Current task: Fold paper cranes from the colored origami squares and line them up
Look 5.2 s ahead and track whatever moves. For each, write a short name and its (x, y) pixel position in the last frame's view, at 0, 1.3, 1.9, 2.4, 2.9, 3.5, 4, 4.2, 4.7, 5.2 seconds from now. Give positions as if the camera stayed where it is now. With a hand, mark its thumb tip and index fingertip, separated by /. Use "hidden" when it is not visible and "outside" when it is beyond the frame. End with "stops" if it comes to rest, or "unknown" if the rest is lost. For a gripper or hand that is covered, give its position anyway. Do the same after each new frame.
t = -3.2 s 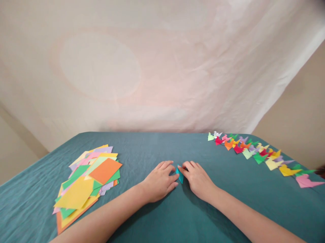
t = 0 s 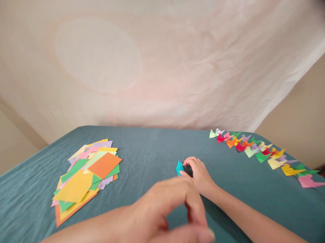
turquoise folded paper crane: (180, 168) (179, 167) (178, 171) (179, 169) (180, 170) (185, 174) (183, 170) (182, 170) (180, 170) (179, 169)
left hand: (188, 221)/(185, 217) (178, 170)/(176, 160) (179, 172)/(177, 174) (180, 170)/(177, 173) (180, 172)/(178, 172) (181, 174)/(181, 175) (180, 175)/(182, 171) (180, 177)/(182, 173) (179, 178)/(180, 175) (179, 177)/(180, 175)
right hand: (184, 172)/(185, 167) (184, 171)/(186, 165) (183, 175)/(183, 179) (181, 176)/(183, 180) (184, 174)/(182, 175) (185, 175)/(183, 177) (187, 174)/(187, 177) (186, 174)/(187, 178) (186, 174)/(186, 179) (185, 175)/(184, 177)

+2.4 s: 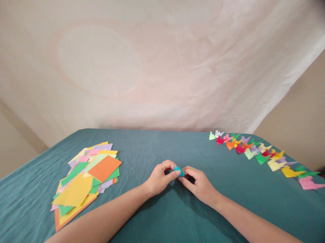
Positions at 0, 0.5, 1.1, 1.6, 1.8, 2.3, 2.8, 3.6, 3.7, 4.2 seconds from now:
turquoise folded paper crane: (179, 171) (180, 172) (185, 176) (183, 172) (182, 172) (180, 172) (180, 172) (179, 172) (180, 172) (180, 170)
left hand: (180, 172)/(177, 176) (180, 174)/(178, 174) (181, 176)/(181, 177) (180, 177)/(182, 173) (180, 179)/(182, 175) (179, 180)/(180, 178) (179, 179)/(180, 178) (178, 178)/(179, 174) (177, 178)/(181, 175) (178, 185)/(184, 176)
right hand: (181, 178)/(183, 182) (184, 177)/(182, 178) (185, 178)/(183, 179) (187, 176)/(187, 179) (186, 176)/(188, 181) (186, 177)/(186, 182) (185, 177)/(184, 179) (183, 172)/(184, 176) stops

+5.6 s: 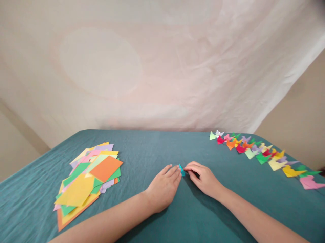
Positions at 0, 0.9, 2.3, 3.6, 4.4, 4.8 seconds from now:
right hand: (191, 173)/(184, 173) (188, 179)/(183, 179) (190, 176)/(181, 171) (189, 176)/(182, 175) stops

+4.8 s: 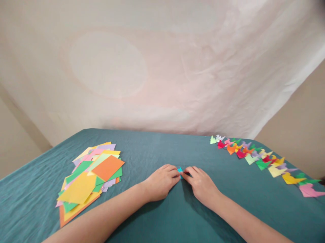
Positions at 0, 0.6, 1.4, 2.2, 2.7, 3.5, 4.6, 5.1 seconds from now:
turquoise folded paper crane: (180, 171) (181, 173) (181, 173) (181, 181) (181, 180) (181, 184) (180, 183) (179, 181)
left hand: (176, 184)/(181, 181) (177, 182)/(181, 181) (177, 172)/(178, 171) (179, 182)/(180, 181) (179, 180)/(180, 181) (181, 183)/(184, 181) (182, 180)/(180, 185) (181, 178)/(179, 183)
right hand: (188, 179)/(181, 175) (188, 175)/(181, 172) (185, 171)/(184, 173) (184, 183)/(183, 183) (183, 181)/(184, 182) (185, 182)/(182, 182) (186, 177)/(185, 180) (184, 178)/(184, 179)

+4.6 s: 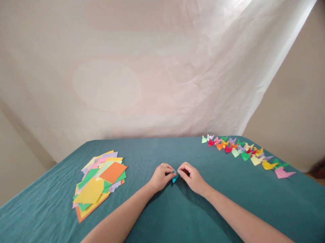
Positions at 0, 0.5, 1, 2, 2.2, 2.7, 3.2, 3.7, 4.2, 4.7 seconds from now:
left hand: (177, 175)/(176, 179) (176, 173)/(175, 177) (175, 172)/(172, 176) (175, 173)/(174, 174) stops

